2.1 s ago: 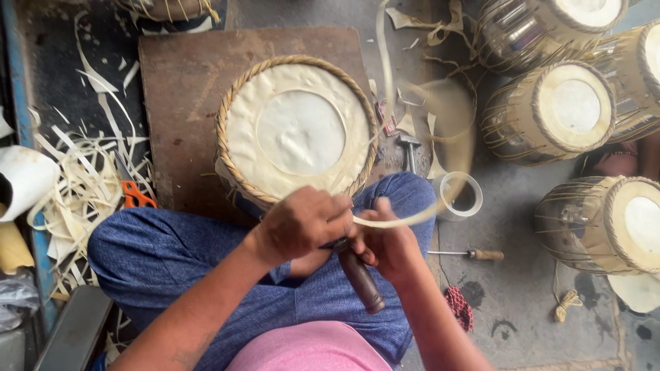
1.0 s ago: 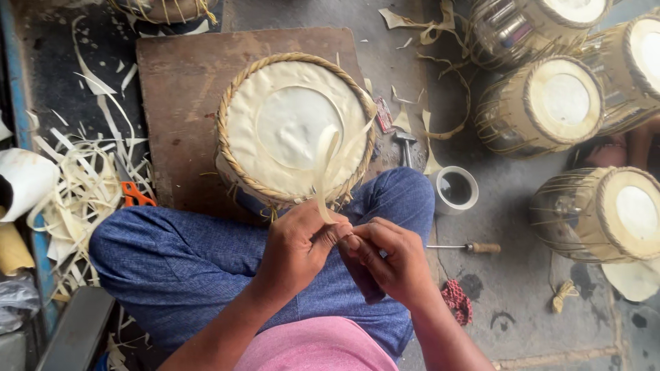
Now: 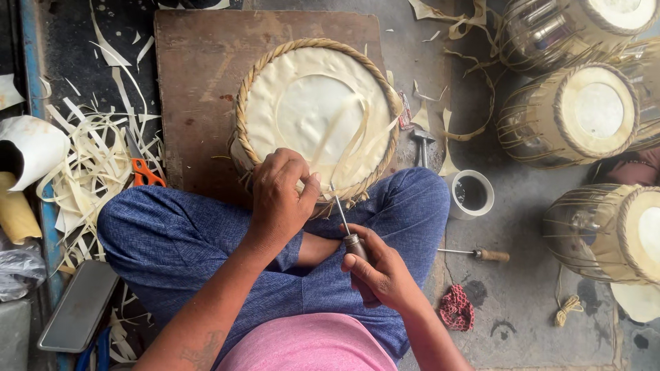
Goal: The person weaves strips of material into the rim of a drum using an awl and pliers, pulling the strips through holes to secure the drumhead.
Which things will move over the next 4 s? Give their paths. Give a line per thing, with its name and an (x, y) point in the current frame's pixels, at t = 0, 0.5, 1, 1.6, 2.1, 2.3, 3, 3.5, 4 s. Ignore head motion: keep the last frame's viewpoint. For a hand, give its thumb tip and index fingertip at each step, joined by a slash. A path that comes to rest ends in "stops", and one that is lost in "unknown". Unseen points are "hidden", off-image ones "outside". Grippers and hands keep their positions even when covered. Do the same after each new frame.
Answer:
drum with unfinished head and braided rim: (318, 122) (319, 117) (316, 118) (314, 119) (318, 119) (318, 120) (315, 116) (310, 109) (305, 97)
awl with dark wooden handle: (356, 253) (374, 238) (311, 250) (318, 252) (318, 252) (318, 252) (373, 222) (427, 193) (381, 121)
cream rawhide strip: (340, 124) (362, 140) (341, 148) (335, 233) (335, 230) (337, 225) (348, 230) stops
left hand: (317, 176)/(305, 181) (338, 188)/(330, 183) (318, 186)/(313, 179) (311, 185)/(313, 166) (311, 207)/(318, 179) (315, 204)/(316, 179) (313, 206)/(317, 188) (315, 212)/(319, 186) (320, 199)/(317, 185)
right hand: (345, 257)/(343, 226) (374, 262)/(369, 230) (319, 253)/(307, 249) (339, 218)/(342, 218) (346, 224)/(338, 226) (343, 230)/(338, 244) (332, 258)/(331, 248) (440, 193)/(448, 153) (406, 90)/(414, 76)

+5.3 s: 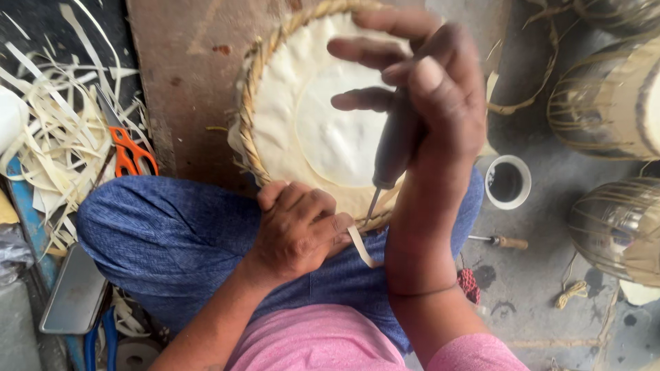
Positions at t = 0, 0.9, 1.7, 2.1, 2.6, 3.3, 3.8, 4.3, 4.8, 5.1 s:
drum with unfinished head and braided rim: (332, 122) (359, 111) (341, 140) (319, 134) (308, 132) (277, 93) (284, 98) (331, 123) (368, 199) (368, 199)
awl with dark wooden handle: (397, 144) (440, 222) (437, 301) (408, 316) (404, 328) (388, 307) (375, 292) (366, 280) (372, 334) (375, 348)
cream rawhide strip: (428, 130) (428, 130) (428, 130) (428, 130) (428, 130) (428, 130) (428, 130) (428, 130) (396, 126) (460, 164)
left hand: (352, 239)/(350, 225) (357, 238)/(349, 223) (347, 241)/(347, 223) (357, 229)/(356, 215) (355, 222)/(355, 211) (356, 214)/(353, 201) (355, 214)/(354, 203) (347, 213)/(348, 202) (402, 190)/(392, 177) (400, 241)/(406, 243)
right hand: (379, 75)/(366, 53) (560, 264)/(532, 252) (488, 346)/(490, 327) (415, 339)/(416, 296) (401, 329)/(403, 281) (388, 323)/(396, 273) (375, 303)/(391, 268) (376, 275)/(364, 240) (368, 284)/(352, 250) (419, 249)/(383, 256)

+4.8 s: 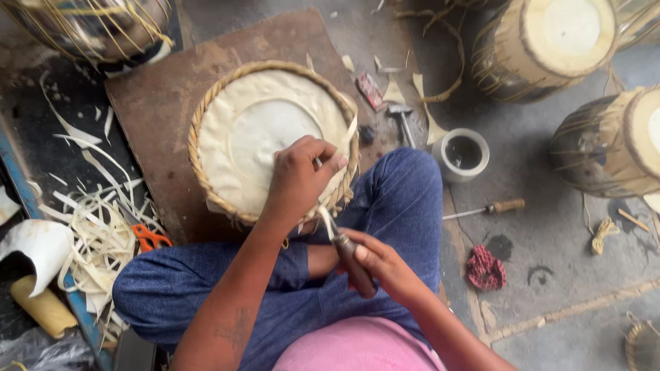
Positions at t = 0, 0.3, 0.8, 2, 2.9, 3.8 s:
drum with unfinished head and braided rim: (270, 142) (270, 142) (270, 142) (270, 142) (270, 142) (258, 151)
awl with dark wooden handle: (351, 260) (350, 263) (350, 263) (344, 243) (339, 242) (427, 277)
cream rawhide strip: (350, 136) (416, 138) (366, 197) (285, 118) (285, 111) (312, 210)
left hand: (342, 163)/(332, 158) (350, 193)/(351, 191) (307, 176)/(303, 167) (299, 183)/(284, 203) (290, 179)/(281, 194) (304, 203)/(291, 206)
right hand: (364, 249)/(345, 232) (385, 202)/(365, 223) (391, 242)/(384, 242) (340, 250)/(344, 222) (332, 250)/(328, 227) (427, 298)/(412, 260)

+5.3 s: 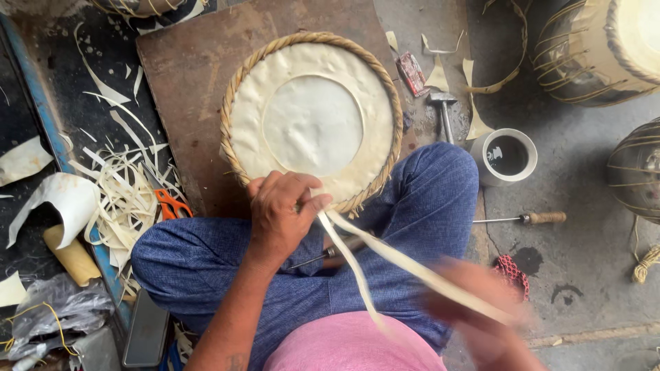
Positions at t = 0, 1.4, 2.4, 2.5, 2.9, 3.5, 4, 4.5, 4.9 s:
drum with unfinished head and braided rim: (311, 124) (312, 123) (305, 120) (303, 119) (303, 122) (307, 129) (292, 112) (275, 133) (294, 147)
awl with dark wooden handle: (335, 250) (335, 250) (336, 250) (337, 252) (414, 206) (419, 204) (396, 247) (331, 236) (358, 244)
cream rawhide strip: (356, 270) (342, 242) (343, 147) stops
cream rawhide strip: (418, 270) (355, 231) (313, 46) stops
left hand: (326, 195)/(317, 188) (320, 213)/(326, 200) (321, 86)/(302, 99) (321, 83)/(301, 97) (343, 138)/(315, 110) (345, 164)/(329, 141) (338, 178)/(312, 150) (309, 207)/(278, 187) (321, 229)/(291, 216)
right hand: (426, 302)/(424, 301) (348, 249)/(346, 241) (362, 249)/(352, 234) (352, 254)/(346, 239) (421, 234)/(410, 198) (419, 224)/(417, 189) (405, 267)/(401, 231) (342, 250)/(336, 246) (343, 236)/(339, 214)

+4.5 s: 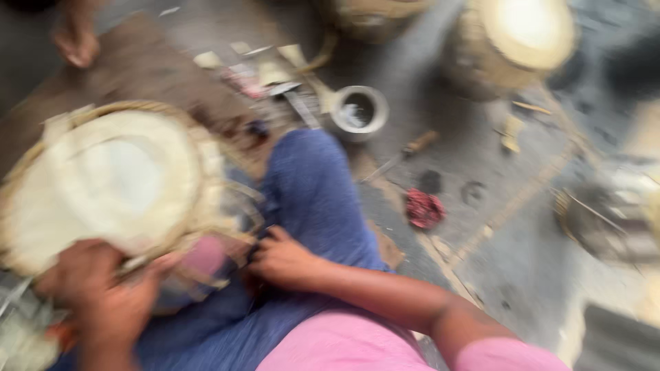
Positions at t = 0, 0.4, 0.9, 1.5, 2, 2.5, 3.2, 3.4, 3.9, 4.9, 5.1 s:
drum with unfinished head and braided rim: (119, 201) (147, 200) (177, 198) (164, 200) (161, 195) (161, 195) (152, 195) (164, 202) (162, 212) (168, 228) (168, 228)
awl with dark wooden handle: (254, 263) (289, 255) stops
blue-handled pliers: hidden outside outside outside outside (295, 241) (288, 287) (285, 283) (285, 281) (284, 286) (281, 288)
left hand: (178, 259)/(129, 259) (193, 277)/(152, 282) outside outside outside (269, 332)/(251, 325) (207, 262)/(198, 265) (213, 267)/(200, 274) (211, 265)/(200, 264) (345, 346)/(312, 356) (325, 327)/(324, 337)
right hand: (259, 273)/(252, 272) (220, 271)/(198, 253) (243, 250)/(230, 234) (224, 271)/(198, 256) (225, 350)/(192, 333) (303, 291)/(286, 257) (326, 296)/(300, 311) (326, 291)/(298, 312) (334, 284)/(298, 317) (332, 295)/(303, 322) (329, 302)/(299, 309)

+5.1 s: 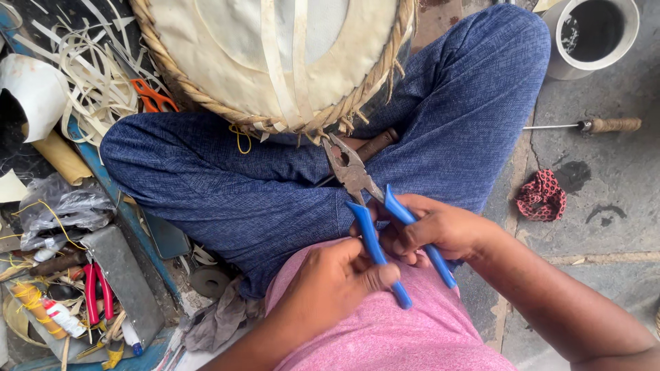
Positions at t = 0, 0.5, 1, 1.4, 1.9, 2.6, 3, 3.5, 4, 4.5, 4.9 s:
drum with unfinished head and braided rim: (274, 54) (274, 54) (274, 54) (274, 54) (274, 54) (274, 54) (274, 54) (267, 38) (261, 26) (263, 28) (267, 31)
blue-handled pliers: (371, 204) (365, 206) (359, 194) (361, 197) (359, 195) (357, 196) (359, 194) (380, 185) (397, 154) (406, 213) (388, 202)
left hand: (395, 272)/(382, 269) (362, 274)/(356, 283) (368, 260)/(359, 270) (367, 256)/(364, 269) (363, 259)/(351, 283) (360, 280)/(307, 247) (338, 185)/(276, 82) (355, 171)/(304, 97) (337, 134)/(302, 112) (329, 144)/(286, 125) (359, 225)/(316, 198)
right hand: (406, 242)/(367, 222) (380, 221)/(357, 194) (381, 209)/(359, 199) (391, 202)/(347, 191) (411, 222)/(345, 190) (408, 223)/(323, 193) (404, 219)/(329, 194) (414, 215)/(344, 188) (431, 193)/(388, 124) (446, 251)/(396, 220) (434, 224)/(373, 207)

